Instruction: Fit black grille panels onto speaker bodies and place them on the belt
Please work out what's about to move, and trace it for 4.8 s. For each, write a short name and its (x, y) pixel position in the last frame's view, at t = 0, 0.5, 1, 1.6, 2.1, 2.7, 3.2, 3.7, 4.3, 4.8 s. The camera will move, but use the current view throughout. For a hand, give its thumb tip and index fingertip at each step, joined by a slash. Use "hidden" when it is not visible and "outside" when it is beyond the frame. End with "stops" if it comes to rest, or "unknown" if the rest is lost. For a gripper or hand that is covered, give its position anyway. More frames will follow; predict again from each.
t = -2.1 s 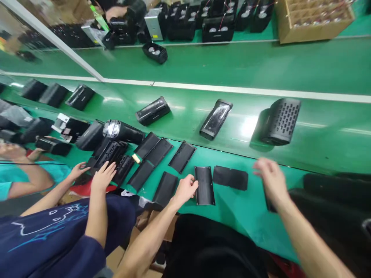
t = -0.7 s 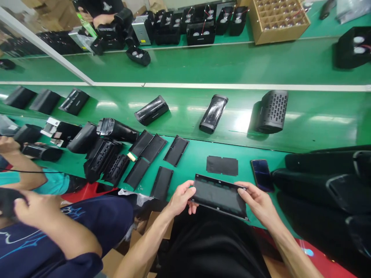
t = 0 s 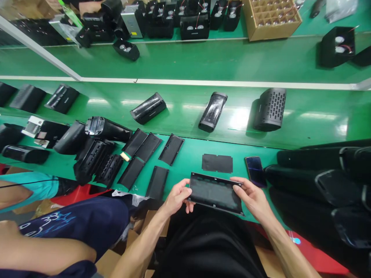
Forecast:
black grille panel: (216, 193) (216, 193) (217, 193) (216, 190) (216, 187) (216, 186) (216, 184) (214, 180) (193, 163) (182, 156)
black speaker body: (213, 112) (213, 112) (213, 112) (213, 112) (213, 112) (213, 112) (213, 112) (213, 112) (213, 112) (191, 130)
left hand: (192, 189)/(194, 187) (193, 190)/(194, 187) (193, 193)/(196, 186) (194, 191)/(194, 184) (194, 189)/(195, 182) (194, 188)/(195, 182) (193, 182)/(195, 181) (186, 179)/(196, 174) (180, 169)/(190, 163) (165, 153)/(193, 150)
right hand: (233, 185)/(229, 181) (233, 184)/(230, 180) (239, 188)/(236, 180) (237, 184)/(234, 176) (234, 184)/(235, 173) (233, 182)/(235, 172) (236, 177)/(232, 174) (237, 172)/(232, 171) (245, 133)/(242, 136) unknown

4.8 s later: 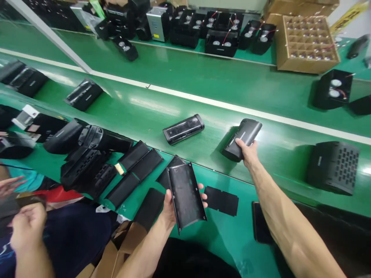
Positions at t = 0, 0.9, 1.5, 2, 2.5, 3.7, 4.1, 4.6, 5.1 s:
black grille panel: (187, 195) (195, 234) (198, 243) (203, 232) outside outside outside outside outside
left hand: (168, 190)/(201, 186) (197, 234)/(216, 211) (198, 238)/(217, 216) (199, 212)/(208, 204) (196, 261)/(201, 211) outside/(205, 216) outside/(193, 224) (188, 266)/(192, 225) (187, 274)/(189, 228)

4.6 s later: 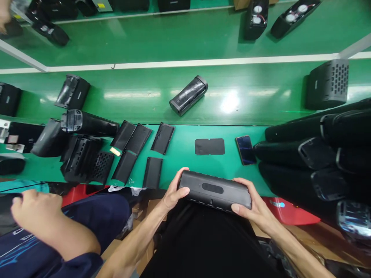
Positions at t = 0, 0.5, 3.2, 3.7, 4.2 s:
black grille panel: (213, 205) (212, 207) (201, 175) (226, 146) hidden
black speaker body: (214, 191) (213, 192) (202, 177) (223, 146) hidden
left hand: (187, 190)/(187, 169) (187, 195)/(185, 172) (159, 159)/(157, 167) (182, 153)/(181, 147) (172, 150)/(172, 149)
right hand: (234, 202)/(235, 181) (232, 203)/(231, 180) (226, 176)/(224, 179) (246, 155)/(236, 154) unknown

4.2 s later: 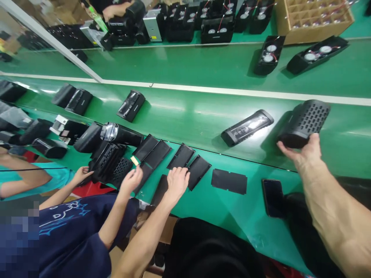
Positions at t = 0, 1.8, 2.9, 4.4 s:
black grille panel: (198, 171) (223, 220) (233, 224) (229, 219)
left hand: (189, 173)/(189, 171) (184, 176)/(188, 159) (206, 199)/(208, 198) (203, 207)/(206, 190)

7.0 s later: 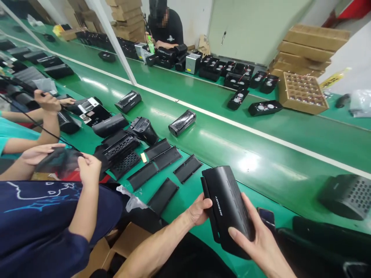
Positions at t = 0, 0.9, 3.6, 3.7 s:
black speaker body: (230, 208) (229, 206) (237, 242) (231, 245)
black grille panel: hidden (215, 214) (224, 253) (219, 256)
right hand: (230, 223)/(243, 194) (237, 230)/(252, 203) (238, 273)/(238, 219) outside/(235, 225)

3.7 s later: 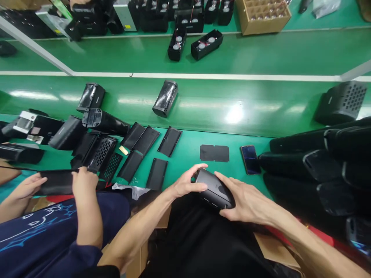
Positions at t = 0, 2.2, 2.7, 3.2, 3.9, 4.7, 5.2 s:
black speaker body: (214, 189) (214, 182) (215, 183) (218, 167) (247, 98) (256, 97) (256, 97)
black grille panel: (210, 201) (213, 187) (215, 182) (217, 168) (252, 93) (260, 94) (260, 94)
black grille panel: (170, 141) (170, 141) (170, 141) (170, 141) (172, 145) (208, 160) (209, 169)
left hand: (206, 189)/(206, 166) (196, 174)/(197, 172) (198, 179)/(195, 169) (192, 171)/(188, 153) (169, 136)/(168, 139) (189, 148)/(186, 155) (189, 165)/(183, 166)
right hand: (228, 211)/(218, 172) (235, 190)/(233, 180) (235, 185)/(231, 185) (238, 172)/(231, 172) (252, 112)/(251, 118) (228, 160)/(229, 166) (230, 166)/(227, 166)

